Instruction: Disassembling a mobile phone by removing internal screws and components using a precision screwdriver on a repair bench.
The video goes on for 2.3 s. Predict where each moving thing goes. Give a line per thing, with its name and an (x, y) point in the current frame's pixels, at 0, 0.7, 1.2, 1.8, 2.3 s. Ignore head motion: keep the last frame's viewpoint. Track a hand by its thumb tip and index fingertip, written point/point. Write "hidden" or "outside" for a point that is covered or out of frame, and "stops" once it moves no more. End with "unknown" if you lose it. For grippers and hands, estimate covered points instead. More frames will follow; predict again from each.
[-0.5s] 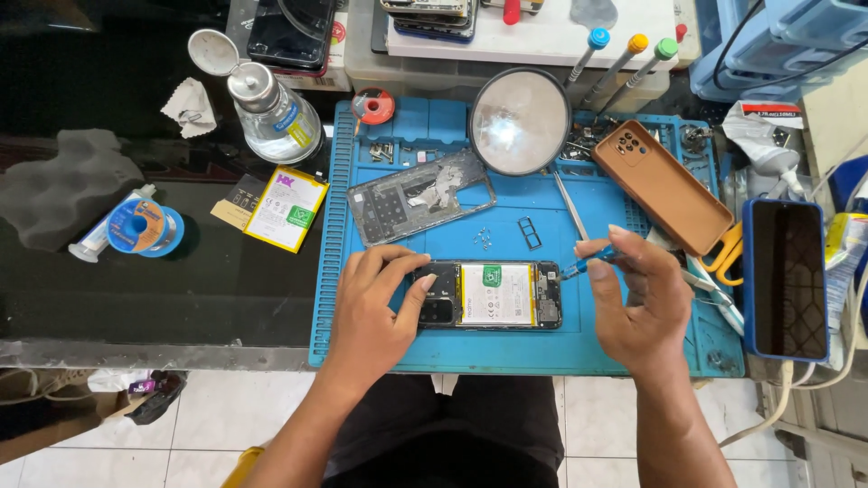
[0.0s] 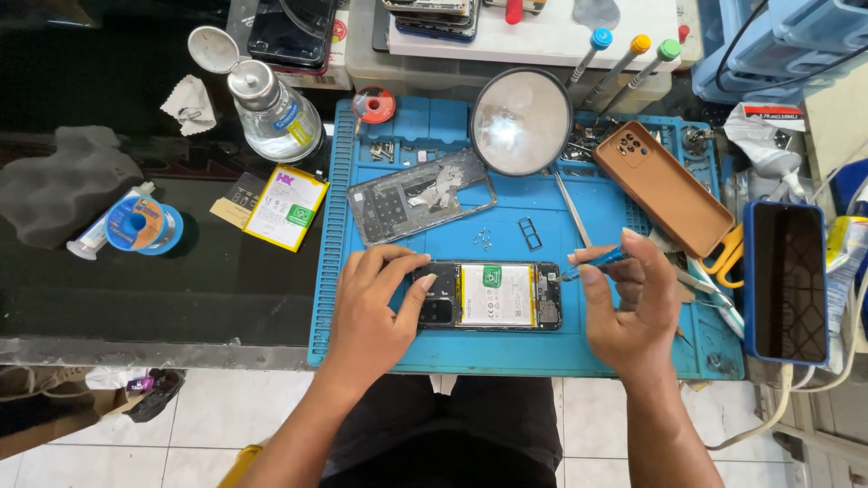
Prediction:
right hand: (588, 269)/(632, 230) (580, 271)/(641, 230) (583, 271)/(651, 226) (593, 268)/(662, 219) (594, 271)/(654, 222)

